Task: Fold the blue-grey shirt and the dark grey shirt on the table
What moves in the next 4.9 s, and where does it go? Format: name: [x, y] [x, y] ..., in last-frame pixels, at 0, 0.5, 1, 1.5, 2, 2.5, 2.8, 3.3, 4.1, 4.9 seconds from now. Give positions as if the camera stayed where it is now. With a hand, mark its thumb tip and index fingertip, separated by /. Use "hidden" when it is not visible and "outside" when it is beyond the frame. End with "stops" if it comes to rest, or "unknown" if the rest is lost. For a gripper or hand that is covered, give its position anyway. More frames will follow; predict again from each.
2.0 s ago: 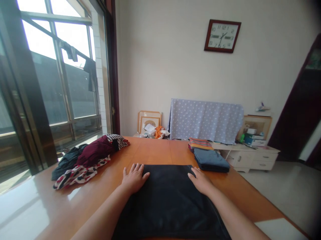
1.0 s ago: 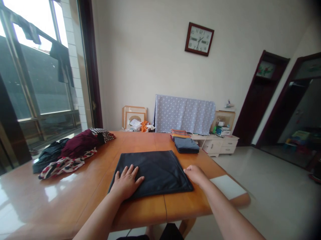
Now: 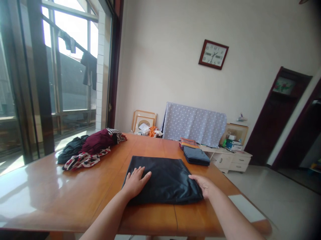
dark grey shirt: [161, 179] [150, 180] [140, 183] [140, 184] [140, 184] [141, 185] [140, 185] [140, 186] [141, 184] [138, 178]
left hand: [150, 174]/[145, 169] [115, 162]/[128, 164] [116, 163]/[128, 165] [116, 163]/[128, 165] [120, 163]/[128, 165] [125, 163]/[130, 165] [123, 163]/[130, 165] unknown
right hand: [188, 177]/[187, 182] [173, 166]/[172, 167] [133, 181]/[131, 176] [130, 179]/[129, 178] [135, 172]/[134, 173] [141, 154]/[141, 156] [138, 156]/[139, 159] [134, 163]/[135, 164] [132, 166]/[131, 165] [134, 184]/[133, 187]

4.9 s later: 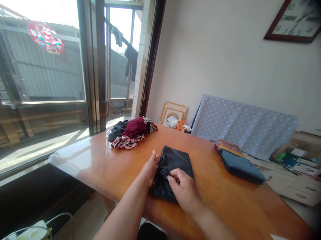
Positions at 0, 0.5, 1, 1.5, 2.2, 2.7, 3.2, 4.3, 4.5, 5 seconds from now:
dark grey shirt: [173, 172] [174, 175] [179, 176] [181, 177] [181, 176] stops
left hand: [155, 151]/[163, 156] [165, 158]/[165, 156] [171, 180]/[167, 163] [173, 173]/[168, 162] unknown
right hand: [171, 178]/[170, 181] [188, 183]/[184, 183] [201, 212]/[193, 206] [180, 217]/[185, 194] [196, 225]/[199, 208] [196, 226]/[200, 210] [197, 227]/[201, 212] [192, 210]/[189, 191] [196, 210]/[191, 193] [193, 174]/[190, 166]

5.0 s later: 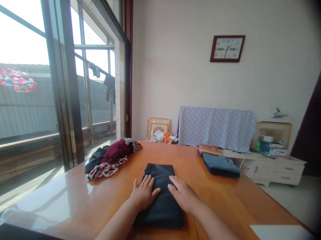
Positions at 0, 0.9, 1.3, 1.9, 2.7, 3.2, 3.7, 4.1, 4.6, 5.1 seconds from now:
dark grey shirt: [160, 195] [160, 195] [160, 195] [160, 195] [161, 194] [162, 180] stops
left hand: [160, 188]/[156, 179] [160, 181]/[156, 173] [156, 184]/[157, 180] [152, 190]/[154, 187] [157, 188]/[155, 192] [149, 161]/[152, 179] unknown
right hand: [170, 186]/[170, 178] [168, 180]/[170, 172] [179, 190]/[175, 181] [191, 219]/[174, 205] [181, 192]/[180, 198] [176, 167]/[175, 173] [174, 171]/[175, 173] [175, 170]/[176, 168] [175, 171]/[174, 167] [172, 177]/[176, 168]

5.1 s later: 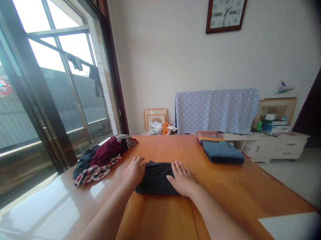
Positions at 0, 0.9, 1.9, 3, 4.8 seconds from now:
left hand: [145, 163]/[145, 161] [146, 157]/[147, 161] [143, 164]/[144, 164] [160, 170]/[159, 167] [166, 195]/[171, 180]
right hand: [168, 176]/[173, 164] [169, 172]/[174, 160] [176, 163]/[175, 164] [175, 168]/[179, 176] [181, 161]/[179, 169]

